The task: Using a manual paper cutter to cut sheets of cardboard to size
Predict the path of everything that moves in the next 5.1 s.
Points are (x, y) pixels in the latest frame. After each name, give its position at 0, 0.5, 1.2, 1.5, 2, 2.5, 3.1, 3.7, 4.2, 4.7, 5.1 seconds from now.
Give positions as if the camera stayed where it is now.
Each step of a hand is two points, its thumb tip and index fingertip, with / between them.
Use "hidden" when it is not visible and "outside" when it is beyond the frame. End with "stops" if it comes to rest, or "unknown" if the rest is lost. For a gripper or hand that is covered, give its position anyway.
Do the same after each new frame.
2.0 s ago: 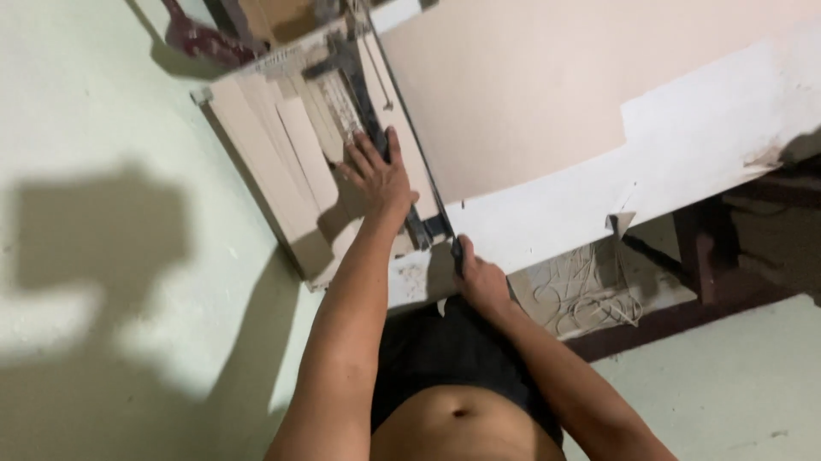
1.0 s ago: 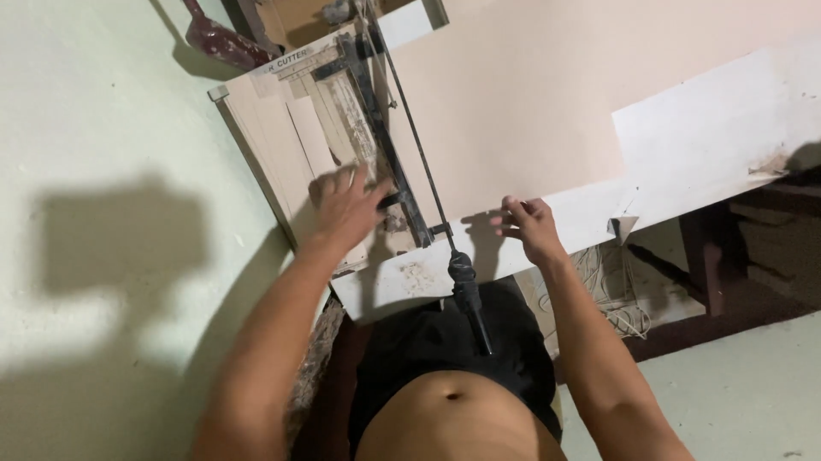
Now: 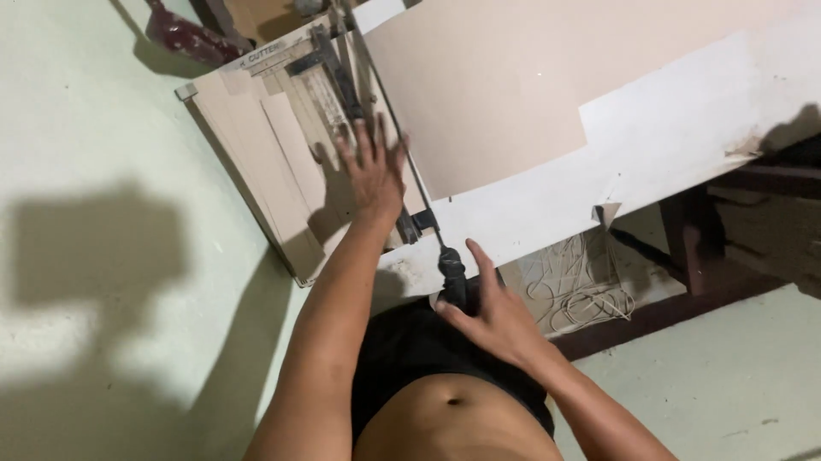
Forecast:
paper cutter blade arm with black handle: (437, 230) (440, 231) (440, 231) (440, 231) (430, 212) (440, 232) (440, 232) (440, 232) (440, 232) (430, 193) (441, 231)
beige cardboard sheet: (475, 92) (476, 86) (464, 90) (458, 94) (458, 94) (458, 94) (473, 97) (447, 105) (445, 97) (456, 96) (456, 96)
cardboard strip: (391, 128) (329, 154) hidden hidden hidden hidden hidden hidden hidden hidden hidden
left hand: (406, 183)/(395, 134) (338, 239)/(337, 246) (405, 184)/(372, 126) (398, 189)/(371, 124) (399, 186)/(382, 127) (382, 246)/(379, 242) (288, 181)/(224, 160) (296, 170)/(240, 159) (406, 196)/(376, 133) (405, 195)/(378, 132) (416, 200)/(415, 201)
right hand: (441, 308)/(466, 241) (515, 162)/(519, 170) (480, 176)/(480, 189) (448, 217)/(459, 209) (438, 288)/(455, 238) (470, 248)/(478, 225) (513, 165)/(523, 178) (478, 183)/(483, 190) (469, 184)/(470, 202) (449, 271)/(451, 232) (476, 237)/(472, 230)

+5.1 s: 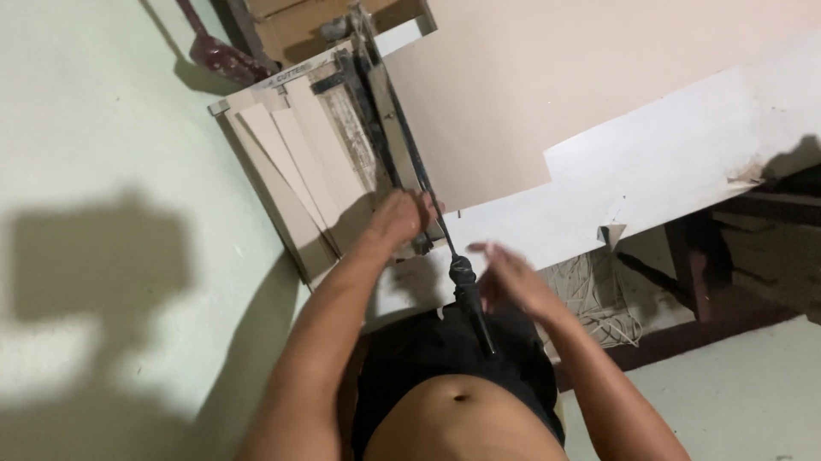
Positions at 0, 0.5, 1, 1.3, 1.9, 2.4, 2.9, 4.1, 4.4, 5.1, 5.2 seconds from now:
paper cutter blade arm with black handle: (449, 239) (449, 239) (449, 239) (443, 231) (448, 243) (452, 242) (452, 242) (438, 208) (443, 227) (450, 239) (450, 239)
beige cardboard sheet: (464, 119) (454, 141) (442, 122) (449, 125) (449, 125) (458, 118) (444, 144) (440, 126) (440, 126) (453, 152) (438, 162)
cardboard strip: (399, 138) (321, 159) (321, 153) (321, 153) (321, 153) hidden hidden hidden hidden hidden hidden
cardboard strip: hidden hidden hidden hidden (396, 148) (328, 161) (327, 162) hidden hidden hidden hidden
cardboard strip: hidden hidden hidden hidden hidden hidden hidden (399, 139) (400, 138) (335, 166) (330, 162)
left hand: (424, 213)/(424, 214) (348, 254)/(366, 221) (414, 204)/(387, 149) (414, 203)/(386, 147) (438, 207)/(438, 214) (344, 246)/(342, 222) (320, 203)/(262, 182) (412, 199)/(389, 137) (420, 194)/(408, 152) (333, 241)/(349, 233) (355, 234)/(371, 217)
right hand: (481, 246)/(477, 241) (499, 205)/(500, 217) (473, 200)/(478, 221) (440, 296)/(460, 247) (466, 261)/(468, 242) (512, 169)/(524, 148) (505, 201)/(508, 172) (461, 283)/(465, 239) (448, 304)/(469, 243) (501, 199)/(500, 170) (493, 207)/(491, 175)

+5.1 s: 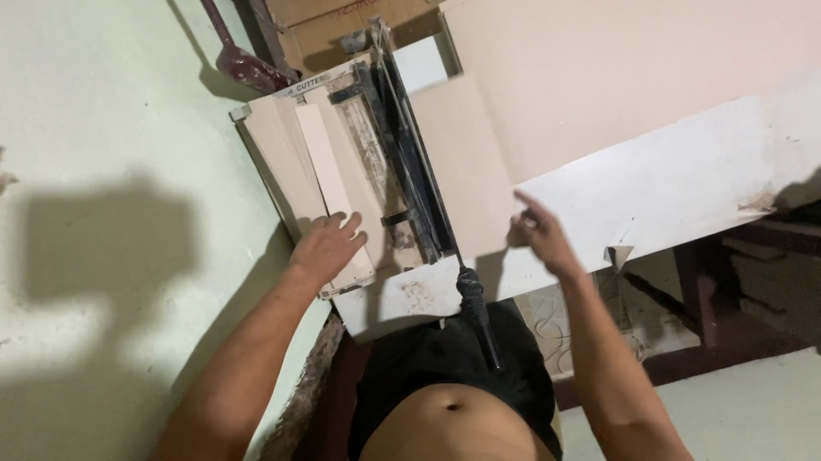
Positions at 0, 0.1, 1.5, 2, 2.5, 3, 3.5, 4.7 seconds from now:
paper cutter blade arm with black handle: (458, 252) (458, 252) (451, 216) (450, 249) (452, 259) stops
beige cardboard sheet: (466, 166) (450, 175) (447, 143) (447, 143) (445, 145) (439, 145) (441, 139) (442, 116)
cardboard strip: hidden hidden hidden (418, 155) (397, 181) (348, 175) hidden hidden
left hand: (342, 246)/(359, 239) (365, 241)/(381, 225) (425, 215)/(403, 153) (430, 220)/(407, 168) (392, 243)/(396, 240) (349, 267)/(368, 253) (335, 214)/(262, 206) (370, 228)/(353, 192)
right hand: (510, 215)/(511, 186) (501, 222)/(501, 191) (465, 288)/(467, 250) (465, 294)/(467, 263) (469, 222)/(499, 202) (459, 212)/(486, 199) (474, 205)/(486, 198) (485, 179)/(484, 168)

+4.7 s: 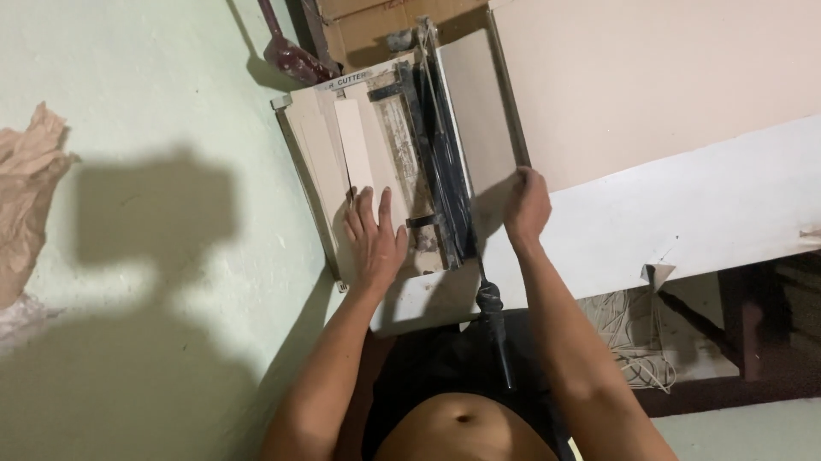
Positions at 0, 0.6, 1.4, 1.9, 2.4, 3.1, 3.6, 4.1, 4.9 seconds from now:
paper cutter blade arm with black handle: (481, 264) (481, 264) (481, 264) (476, 232) (480, 253) (483, 266) (483, 266) (483, 266) (483, 256)
beige cardboard sheet: (481, 118) (462, 148) (460, 150) (473, 153) (473, 153) (477, 147) (468, 146) (452, 158) (450, 152)
cardboard strip: hidden hidden hidden (449, 161) (449, 163) (429, 181) (379, 180) hidden hidden
left hand: (400, 227)/(386, 190) (459, 215)/(443, 163) (452, 220)/(437, 157) (455, 219)/(439, 158) (438, 190)/(443, 187) (436, 272)/(429, 275) (363, 265)/(363, 266) (370, 258)/(372, 261) (451, 216)/(436, 160)
right hand: (521, 185)/(521, 174) (495, 205)/(490, 194) (496, 205)/(490, 177) (479, 300)/(492, 269) (481, 309)/(490, 283) (494, 201)/(504, 191) (481, 199)/(500, 185) (479, 203)/(476, 189) (476, 309)/(499, 256)

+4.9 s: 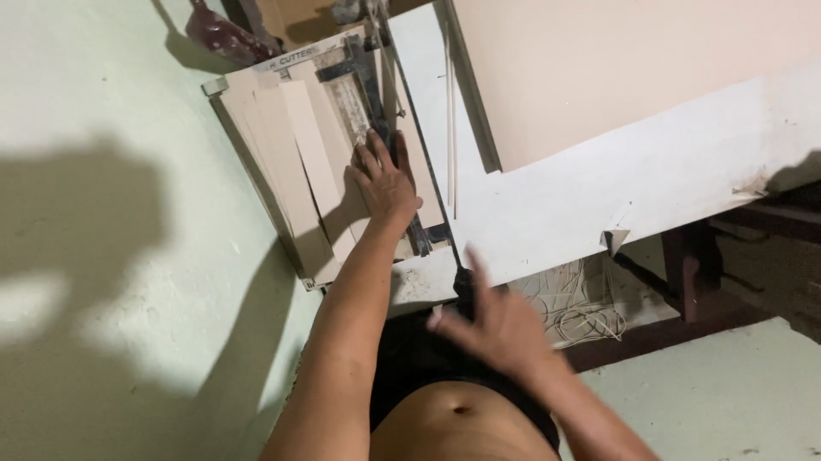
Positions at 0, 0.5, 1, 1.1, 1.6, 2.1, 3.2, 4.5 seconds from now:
beige cardboard sheet: (409, 134) (411, 140) (319, 171) (300, 166) hidden hidden hidden hidden
long beige cardboard sheet: (622, 61) (622, 61) (622, 61) (622, 61) (622, 61) outside (631, 95) (557, 91)
left hand: (415, 201)/(395, 144) (423, 205)/(410, 156) (394, 255)/(397, 251) (359, 257)/(360, 257) (315, 203)/(251, 192) (535, 122)/(483, 88) (382, 250)/(359, 224) (395, 202)/(392, 130)
right hand: (452, 299)/(470, 242) (454, 328)/(475, 264) (491, 324)/(499, 268) (505, 315)/(513, 265) (579, 262)/(591, 245) (593, 109)/(587, 143) (502, 220)/(501, 233) (436, 322)/(468, 260)

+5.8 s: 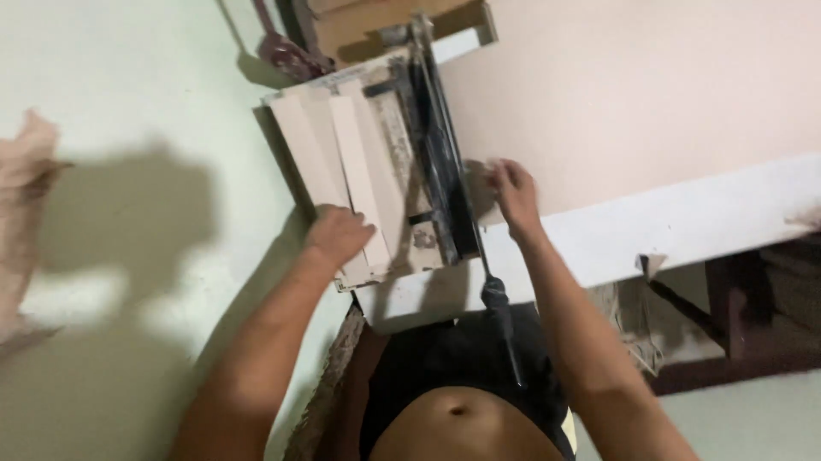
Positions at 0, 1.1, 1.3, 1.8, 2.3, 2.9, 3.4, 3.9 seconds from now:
paper cutter blade arm with black handle: (484, 257) (484, 257) (483, 255) (485, 260) (485, 260) (485, 260) (479, 228) (489, 258)
long beige cardboard sheet: (635, 109) (634, 133) (650, 120) (650, 120) (652, 119) (638, 129) (651, 119) (651, 119)
black cutter clamp bar: (425, 160) (428, 166) (427, 159) (427, 161) (427, 161) (429, 164) (430, 165) (440, 166)
cardboard strip: hidden hidden hidden (446, 151) (329, 171) hidden hidden hidden
cardboard strip: hidden hidden hidden hidden hidden hidden (450, 154) (433, 166)
left hand: (355, 234)/(358, 241) (450, 219)/(437, 155) (450, 218)/(436, 158) (461, 221)/(450, 185) (358, 257)/(363, 261) (453, 215)/(437, 156) (453, 217)/(439, 153) (446, 254)/(444, 252)
right hand: (496, 164)/(495, 167) (532, 224)/(532, 235) (466, 322)/(502, 261) (494, 323)/(515, 270) (582, 204)/(584, 216) (537, 216)/(533, 234) (481, 292)/(494, 264) (563, 222)/(564, 224)

